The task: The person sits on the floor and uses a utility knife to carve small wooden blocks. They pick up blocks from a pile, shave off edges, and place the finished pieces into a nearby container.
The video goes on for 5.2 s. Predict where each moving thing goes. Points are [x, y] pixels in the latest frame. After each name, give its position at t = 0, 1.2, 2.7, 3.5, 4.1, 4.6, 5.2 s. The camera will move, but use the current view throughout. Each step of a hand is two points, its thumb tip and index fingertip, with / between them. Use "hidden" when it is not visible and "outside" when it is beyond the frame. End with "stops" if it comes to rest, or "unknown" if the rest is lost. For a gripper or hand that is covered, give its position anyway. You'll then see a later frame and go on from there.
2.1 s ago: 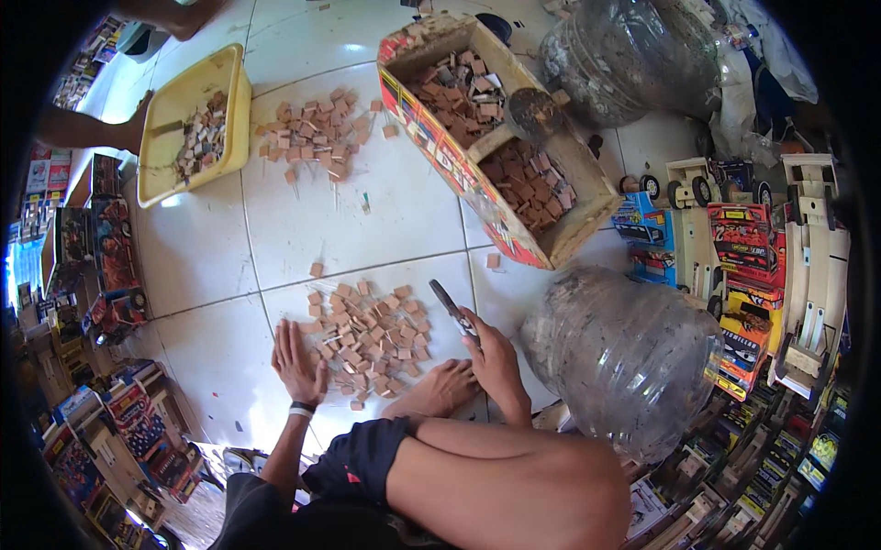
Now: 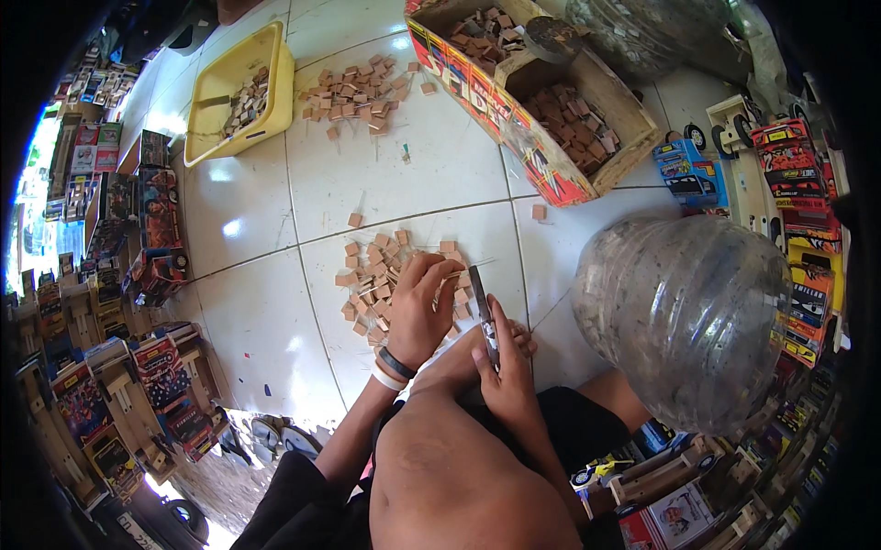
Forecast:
metal pliers with white handle: [486, 316] [472, 302] [482, 314] [485, 322] [509, 325] [497, 324] [497, 325]
small wooden block with pin: [453, 267] [448, 260] [436, 263] [455, 254] [473, 271] [474, 282] [479, 290]
left hand: [452, 280]/[458, 268] [449, 263]/[448, 251] [443, 269]/[445, 262] [464, 263]/[478, 251] [474, 267]/[480, 262] [477, 280]/[480, 271] [477, 290]/[480, 280]
right hand: [479, 348]/[494, 299] [480, 348]/[484, 287] [479, 351]/[490, 302] [485, 374]/[478, 316] [494, 365]/[507, 316] [485, 368]/[497, 317] [483, 362]/[478, 356]

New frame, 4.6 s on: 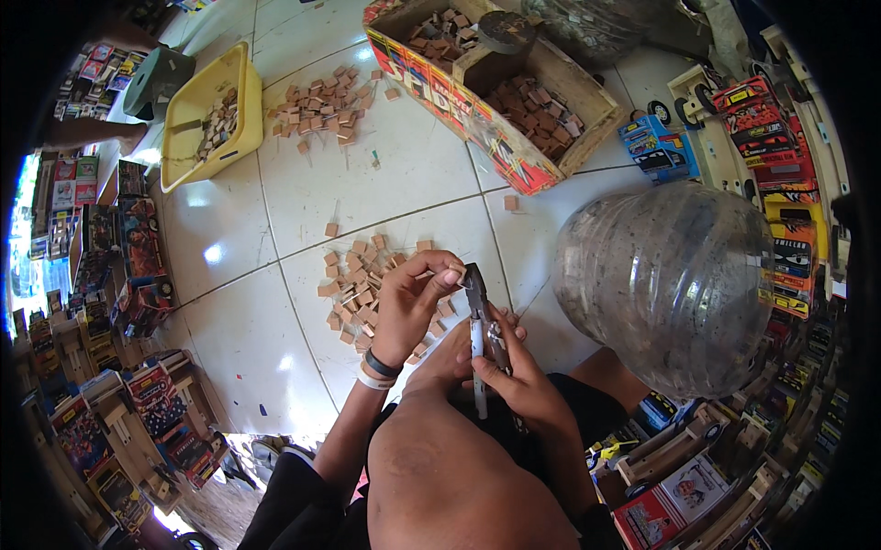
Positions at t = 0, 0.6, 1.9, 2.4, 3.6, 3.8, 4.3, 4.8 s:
metal pliers with white handle: [480, 316] [482, 318] [518, 303] [479, 309] [477, 302] [480, 304] stops
small wooden block with pin: [452, 275] [457, 282] [513, 202] stops
small wooden block with pin: hidden hidden [422, 262] [437, 250] [451, 264] [438, 253] [438, 254] [444, 257]
left hand: [455, 274]/[457, 265] [456, 284]/[459, 274] [437, 270]/[435, 253] [441, 261]/[427, 253] [451, 269]/[451, 258] [439, 262]/[439, 247] [441, 257]/[442, 243] [447, 259]/[446, 242]
right hand: [473, 361]/[480, 310] [472, 356]/[467, 352] [504, 321]/[506, 310] [471, 335]/[474, 318] [483, 342]/[491, 311] [483, 331]/[493, 302] [480, 341]/[490, 308] [479, 338]/[487, 310]

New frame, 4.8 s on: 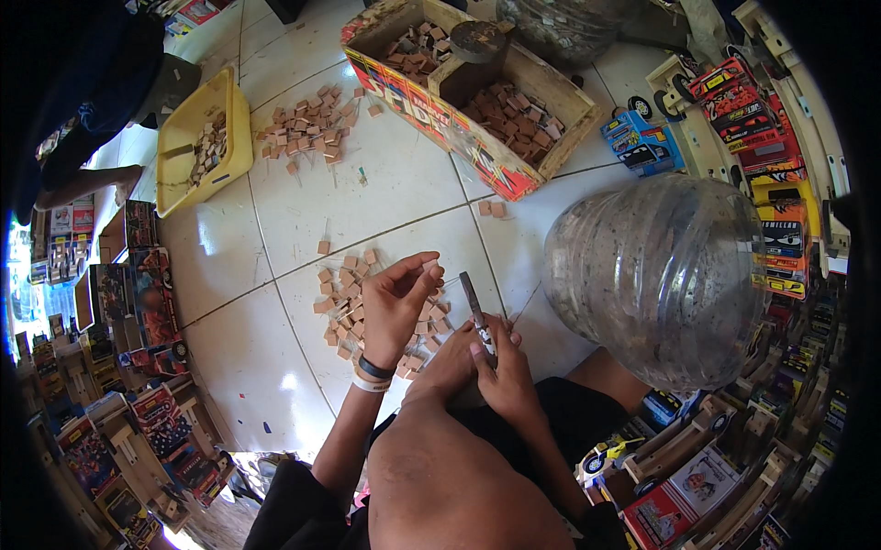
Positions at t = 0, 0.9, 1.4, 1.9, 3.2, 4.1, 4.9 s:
metal pliers with white handle: [478, 316] [486, 327] [491, 330] [491, 327] [514, 321] [476, 328] [476, 317]
small wooden block with pin: [434, 268] [450, 274] [465, 290] [463, 291] [482, 215] stops
small wooden block with pin: hidden hidden hidden hidden [381, 282] [438, 289] [439, 276]
left hand: [436, 270]/[435, 253] [448, 271]/[457, 270] [466, 298]/[471, 291] [466, 301]/[471, 291] [390, 279]/[391, 270] [447, 291]/[444, 279] [443, 282]/[443, 269]
right hand: [474, 346]/[480, 318] [480, 358]/[484, 326] [481, 366]/[471, 341] [478, 364]/[472, 350] [500, 341]/[500, 327] [468, 357]/[471, 336] [468, 338]/[471, 322]

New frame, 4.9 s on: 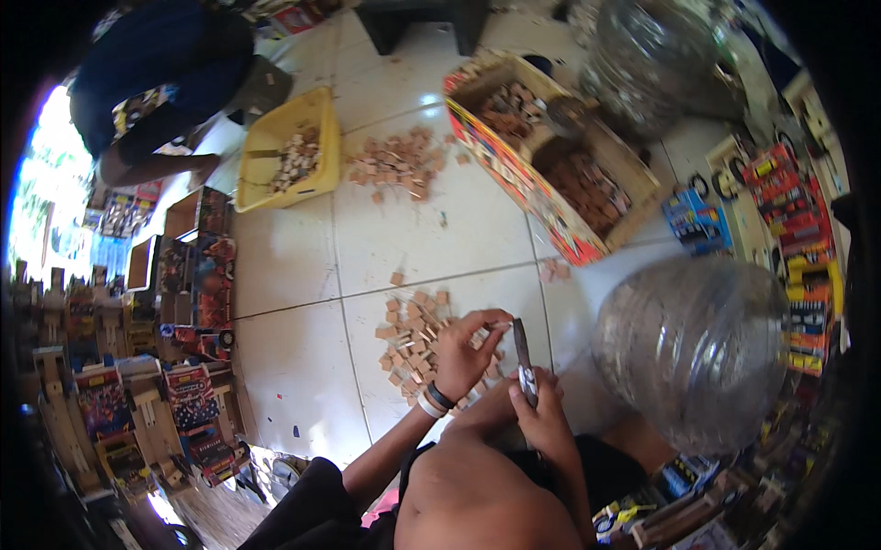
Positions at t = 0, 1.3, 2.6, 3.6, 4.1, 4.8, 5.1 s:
metal pliers with white handle: [526, 367] [530, 350] [531, 377] [540, 381] [537, 376] hidden hidden
small wooden block with pin: [501, 324] [505, 303] [504, 318] [518, 331] [525, 343] hidden hidden
left hand: [503, 331]/[506, 318] [508, 306]/[506, 295] [526, 329]/[527, 317] [520, 331]/[524, 329] [528, 345]/[531, 335] [536, 341]/[539, 334] [546, 339]/[543, 332]
right hand: [515, 386]/[520, 371] [525, 375]/[541, 346] [527, 389]/[535, 359] [525, 412]/[531, 380] [521, 408]/[522, 379] [524, 383]/[528, 378] [540, 366]/[542, 364]

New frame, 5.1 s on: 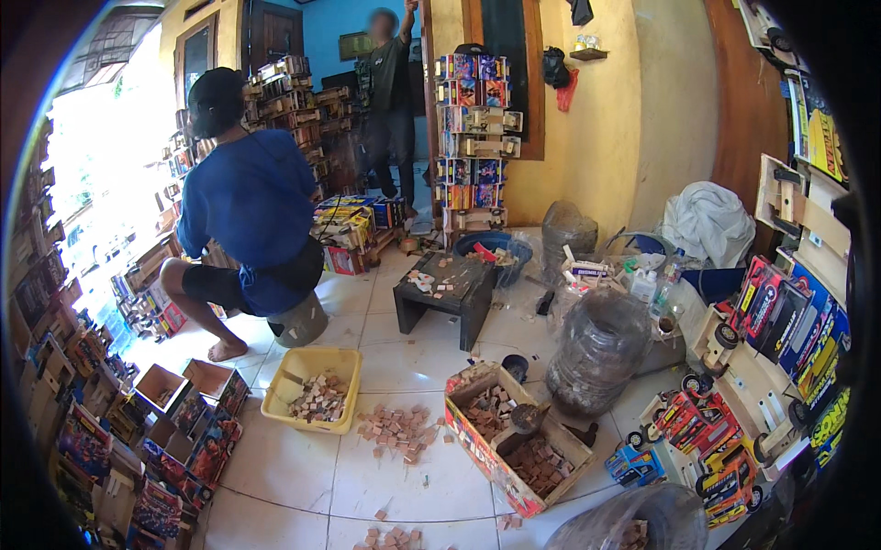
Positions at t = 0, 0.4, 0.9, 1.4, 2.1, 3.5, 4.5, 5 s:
left hand: outside [477, 538]/[470, 526] outside/[433, 534] outside/[450, 548] outside [464, 549]/[467, 543] outside outside

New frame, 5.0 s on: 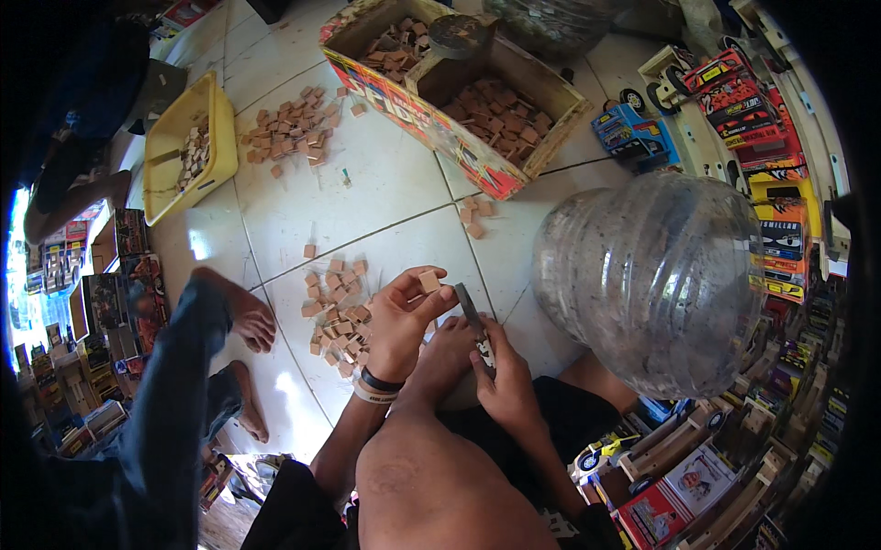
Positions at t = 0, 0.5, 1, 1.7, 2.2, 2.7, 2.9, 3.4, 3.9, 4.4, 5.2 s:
metal pliers with white handle: [476, 327] [476, 336] [478, 348] [501, 346] [491, 336] [491, 334] [493, 335] [498, 345] [517, 324] [520, 325] [509, 319]
small wooden block with pin: [429, 280] [428, 283] [441, 290] [444, 289] [461, 304] [467, 298] [467, 298] [474, 311] [457, 274] [442, 206] [442, 206]
left hand: [448, 291]/[443, 274] [446, 291]/[443, 275] [455, 294]/[466, 287] [439, 289]/[449, 281] [462, 305]/[470, 294] [465, 304]/[473, 292] [464, 304]/[473, 292] [469, 314]/[480, 302] [458, 280]/[461, 263] [441, 309]/[441, 300] [424, 312]/[427, 299]
right hand: [474, 351]/[483, 316] [468, 353]/[479, 317] [469, 382]/[455, 367] [495, 374]/[495, 340] [482, 368]/[480, 332] [481, 368]/[480, 333] [481, 370]/[478, 340] [469, 363]/[480, 372] [502, 337]/[506, 329] [503, 376]/[507, 330] [497, 363]/[507, 314]

